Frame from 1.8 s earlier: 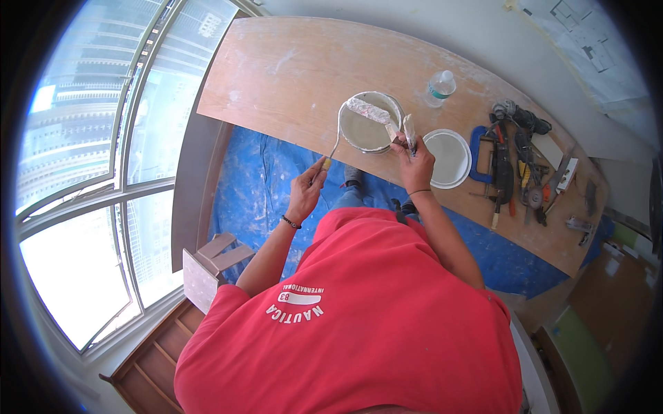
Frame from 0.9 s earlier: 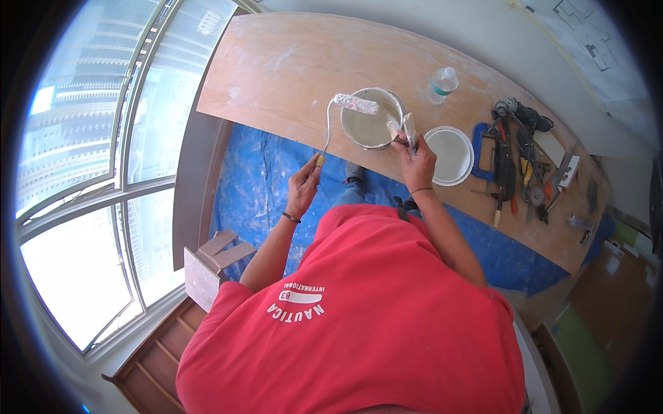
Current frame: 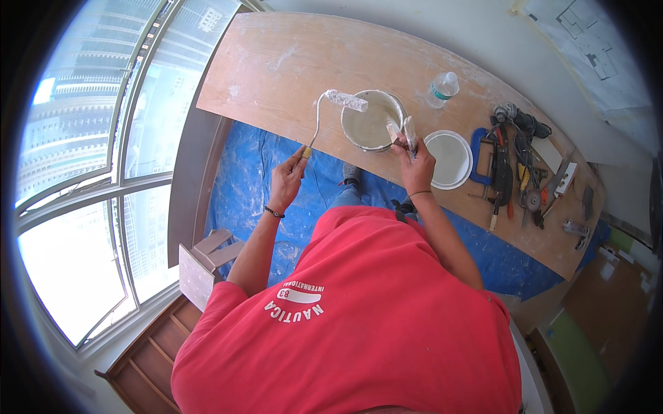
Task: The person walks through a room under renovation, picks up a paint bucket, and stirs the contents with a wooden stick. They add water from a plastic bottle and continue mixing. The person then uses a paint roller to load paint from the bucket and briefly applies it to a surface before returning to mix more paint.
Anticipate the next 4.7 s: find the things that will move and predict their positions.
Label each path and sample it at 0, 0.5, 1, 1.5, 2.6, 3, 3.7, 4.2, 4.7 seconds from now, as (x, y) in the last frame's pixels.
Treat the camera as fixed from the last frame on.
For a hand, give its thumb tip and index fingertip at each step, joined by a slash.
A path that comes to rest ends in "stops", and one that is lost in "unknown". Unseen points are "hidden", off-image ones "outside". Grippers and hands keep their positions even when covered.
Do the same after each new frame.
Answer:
small paint roller with yellow handle: (318, 109) (328, 106) (336, 116) (320, 113) (323, 115) (333, 118) (311, 104) (319, 116) (329, 116)
left hand: (306, 156)/(303, 145) (313, 160)/(311, 148) (322, 170)/(321, 157) (309, 165)/(306, 153) (309, 165)/(306, 151) (319, 161)/(313, 153) (297, 144)/(292, 137) (301, 158)/(298, 151) (317, 152)/(309, 148)

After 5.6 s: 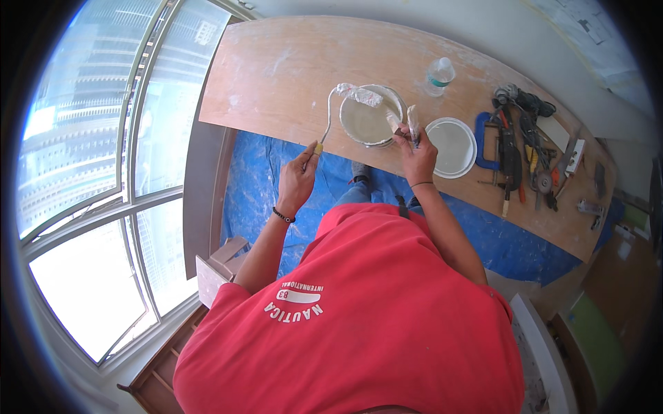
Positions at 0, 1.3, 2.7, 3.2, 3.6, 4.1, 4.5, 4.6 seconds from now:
small paint roller with yellow handle: (329, 105) (325, 118) (299, 112) (326, 115) (294, 99) (284, 85) (296, 62) (307, 56)
small paintbrush: (414, 126) (416, 123) (421, 121) (421, 123) (436, 138) (434, 157) (409, 165) (408, 165)
left hand: (316, 155)/(313, 144) (318, 172)/(315, 160) (303, 162)/(302, 152) (316, 168)/(316, 156) (295, 154)/(297, 142) (280, 137)/(288, 125) (278, 121)/(284, 106) (283, 118)/(288, 101)
right hand: (396, 136)/(406, 133) (398, 133)/(409, 131) (401, 130)/(411, 128) (401, 132)/(411, 130) (412, 139)/(420, 134) (421, 148)/(420, 147) (398, 158)/(396, 157) (394, 161)/(392, 161)

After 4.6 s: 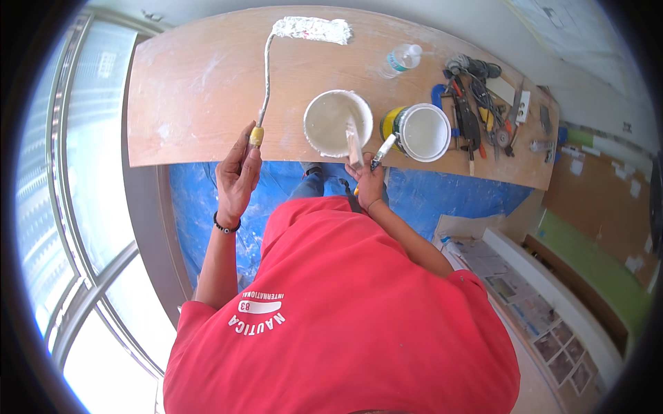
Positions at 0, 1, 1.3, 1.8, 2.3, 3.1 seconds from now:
small paintbrush: (380, 154) (444, 132) stops
left hand: (257, 150)/(253, 126) (403, 132)/(397, 132) (405, 128)/(399, 127) (403, 129)/(398, 130) (401, 130)/(395, 129) (406, 129)/(400, 126)
right hand: (367, 155)/(361, 154) (429, 140)/(430, 135) stops

